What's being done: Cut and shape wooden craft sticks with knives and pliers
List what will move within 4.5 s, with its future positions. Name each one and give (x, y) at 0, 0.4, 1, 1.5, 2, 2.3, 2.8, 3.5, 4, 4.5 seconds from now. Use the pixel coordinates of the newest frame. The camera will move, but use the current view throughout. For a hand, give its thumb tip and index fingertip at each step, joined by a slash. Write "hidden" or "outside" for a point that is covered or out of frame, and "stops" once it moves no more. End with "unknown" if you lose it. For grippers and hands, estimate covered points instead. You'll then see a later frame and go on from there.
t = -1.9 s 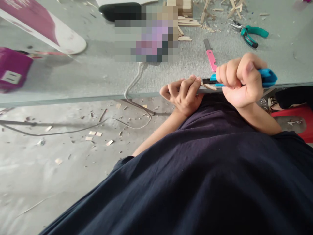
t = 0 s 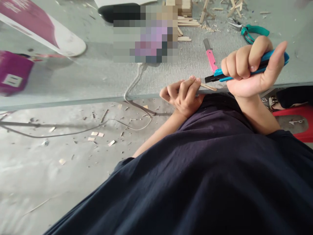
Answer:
blue utility knife: (246, 70) (244, 71) (243, 72) (244, 69) (243, 75) (244, 68) (256, 85) (240, 77) (240, 77) (243, 76)
right hand: (291, 30)/(256, 71) (280, 45)/(253, 73) (290, 36)/(252, 75) (275, 1)/(249, 66) (244, 34)/(246, 75) (242, 35)/(248, 75) (291, 68)/(257, 87) (255, 68)/(233, 80) (253, 64)/(234, 79) (277, 59)/(244, 78)

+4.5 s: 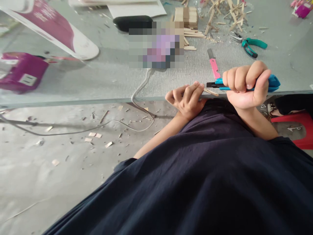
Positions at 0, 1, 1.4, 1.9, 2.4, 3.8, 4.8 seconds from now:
blue utility knife: (243, 84) (255, 64) (262, 61) (246, 66) (243, 66) (238, 67) (236, 69)
thin wooden craft stick: (208, 91) (199, 99) (200, 98) (202, 90) (203, 89) (204, 95) (205, 95)
left hand: (207, 95)/(198, 87) (187, 97)/(194, 94) (187, 95)/(194, 95) (197, 99)/(198, 89) (192, 97)/(198, 87) (194, 98)/(197, 92) (194, 98)/(195, 93)
right hand: (273, 70)/(244, 85) (242, 74)/(255, 77) (250, 70)/(260, 76) (231, 75)/(241, 79) (229, 75)/(238, 74) (241, 57)/(234, 73) (239, 60)/(237, 77)

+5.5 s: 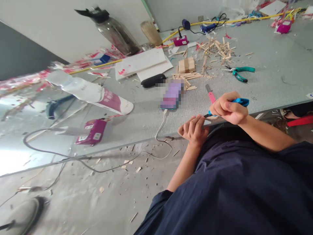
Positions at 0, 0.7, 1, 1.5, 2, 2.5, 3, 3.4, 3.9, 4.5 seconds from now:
blue utility knife: (226, 108) (226, 111) (228, 113) (243, 115) (229, 110) (230, 110) (229, 110) (229, 114) (228, 119) (231, 109)
right hand: (223, 103)/(232, 111) (224, 107)/(230, 112) (227, 112)/(232, 117) (258, 125)/(246, 124) (236, 102)/(235, 114) (236, 102)/(235, 114) (231, 97)/(236, 109) (225, 106)/(234, 114) (225, 119)/(232, 123) (241, 101)/(239, 111)

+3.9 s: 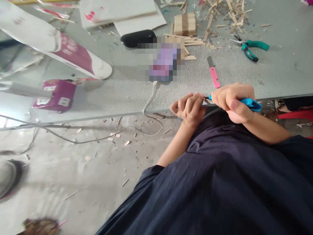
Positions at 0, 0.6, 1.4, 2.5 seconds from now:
blue utility knife: (233, 102) (238, 90) (236, 91) (229, 102)
right hand: (230, 99)/(235, 107) (258, 78)/(245, 94) (245, 87)/(240, 96) (217, 116)/(228, 110)

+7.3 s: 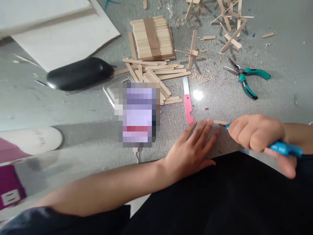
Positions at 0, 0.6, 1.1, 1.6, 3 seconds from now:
blue utility knife: (259, 138) (256, 131) (253, 111) (264, 158) (255, 148)
left hand: (214, 160)/(217, 132) (213, 157)/(218, 134) (206, 148)/(217, 136) (211, 153)/(216, 136) (210, 149)/(216, 137)
right hand: (311, 225)/(262, 153) (281, 180)/(272, 140) (263, 129)/(268, 120) (291, 228)/(278, 164) (237, 169)/(273, 154)

